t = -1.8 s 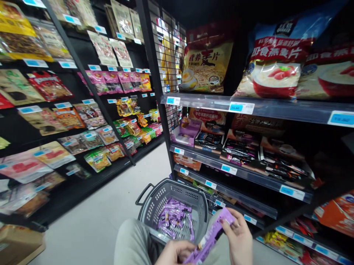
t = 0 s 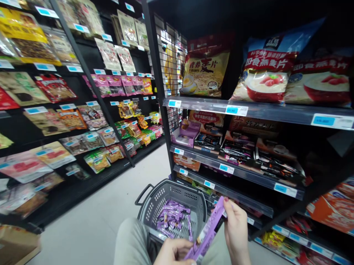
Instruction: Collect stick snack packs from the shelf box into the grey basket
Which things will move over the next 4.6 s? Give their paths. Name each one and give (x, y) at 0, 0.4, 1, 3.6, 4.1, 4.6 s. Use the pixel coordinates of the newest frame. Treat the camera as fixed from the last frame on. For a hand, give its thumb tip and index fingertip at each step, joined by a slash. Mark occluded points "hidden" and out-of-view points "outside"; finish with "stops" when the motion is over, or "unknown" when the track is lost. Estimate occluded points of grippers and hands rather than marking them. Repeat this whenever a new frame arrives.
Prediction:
purple stick snack pack: hidden hidden hidden hidden (183, 124) (172, 166)

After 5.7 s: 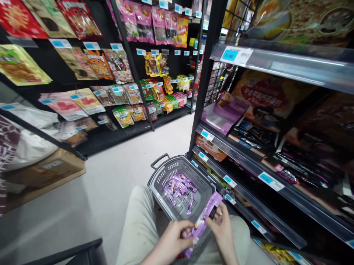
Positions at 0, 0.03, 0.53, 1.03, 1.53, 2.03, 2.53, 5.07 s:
purple stick snack pack: (202, 223) (202, 223) (208, 223) (208, 227) (193, 209) (195, 207) (204, 214) hidden
left hand: (195, 242)/(197, 239) (196, 241)/(197, 238) (198, 246)/(200, 240) (195, 251)/(199, 236) (185, 205)/(185, 204) (187, 194)/(185, 198) (184, 208)/(183, 206) unknown
right hand: (205, 215)/(213, 202) (203, 218)/(212, 204) (210, 214)/(211, 209) (227, 207)/(222, 208) (209, 210)/(206, 214) (206, 218)/(205, 217) (229, 218)/(226, 217) (257, 136)/(260, 131)

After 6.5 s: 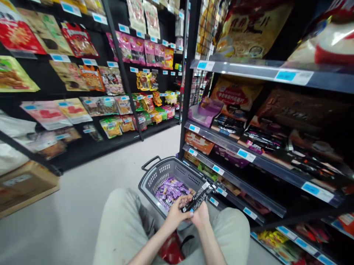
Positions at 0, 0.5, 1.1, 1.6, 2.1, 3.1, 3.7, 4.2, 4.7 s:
black and blue stick snack pack: (196, 198) (186, 200) (188, 200) (187, 199) (186, 199) (185, 200) (183, 199) (185, 211) hidden
left hand: (194, 216)/(190, 200) (180, 212)/(180, 204) (181, 208)/(180, 204) (177, 201)/(177, 200) (176, 201)/(176, 199) (172, 203)/(169, 202) (170, 197)/(169, 199) (168, 196)/(168, 194) (171, 197)/(171, 198)
right hand: (195, 195)/(192, 193) (199, 196)/(197, 195) (202, 193)/(200, 195) (201, 195)/(201, 196) (201, 196)/(201, 195) (198, 202)/(200, 204) (196, 199)/(196, 198) (191, 209)/(191, 207) (186, 206)/(186, 206)

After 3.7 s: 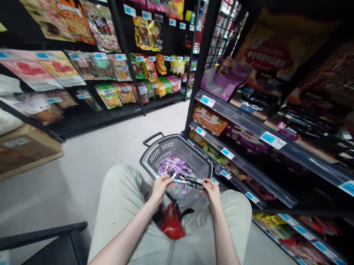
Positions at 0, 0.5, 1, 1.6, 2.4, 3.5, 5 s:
black and blue stick snack pack: (189, 180) (188, 190) hidden hidden hidden hidden hidden
black and blue stick snack pack: hidden hidden hidden hidden (272, 90) (191, 183) (197, 190)
left hand: (174, 178)/(173, 178) (172, 176)/(172, 173) (175, 177)/(175, 177) (180, 180)/(180, 181) (181, 180)/(181, 181) (183, 183)/(184, 179) unknown
right hand: (203, 182)/(204, 180) (195, 190)/(195, 187) (190, 186)/(191, 186) (265, 101)/(266, 98) (291, 82)/(285, 87) (195, 185)/(200, 177) (206, 179)/(202, 180)

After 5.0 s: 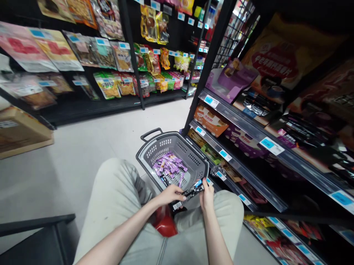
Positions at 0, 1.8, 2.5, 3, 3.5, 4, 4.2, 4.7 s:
black and blue stick snack pack: (194, 190) (196, 186) (191, 181) (187, 181) (176, 185) hidden hidden hidden
right hand: (203, 179)/(199, 180) (215, 181)/(211, 181) (204, 185)/(204, 179) (198, 184)/(198, 183) (184, 184)/(181, 183) (245, 115)/(244, 111) (268, 100)/(266, 97) (265, 104)/(264, 102)

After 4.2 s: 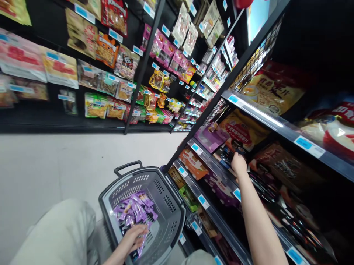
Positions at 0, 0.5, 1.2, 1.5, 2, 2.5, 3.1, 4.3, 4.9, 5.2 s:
bunch of black and blue stick snack packs: hidden (228, 157) (224, 169) (163, 233) (144, 246) (146, 242) (148, 240) (169, 232) (168, 242) (170, 246)
left hand: (147, 227)/(147, 227) (152, 231)/(149, 231) (155, 228)/(156, 229) (151, 230)/(158, 222) (149, 226)/(152, 223) (141, 218)/(146, 218) (135, 216)/(145, 213) (154, 260)/(156, 247) (154, 261)/(157, 249) (155, 264)/(158, 254)
right hand: (236, 159)/(235, 156) (234, 161)/(234, 158) (225, 173)/(223, 171) (166, 234)/(163, 231) (145, 259)/(149, 253) (151, 260)/(151, 254) (162, 256)/(157, 246) unknown

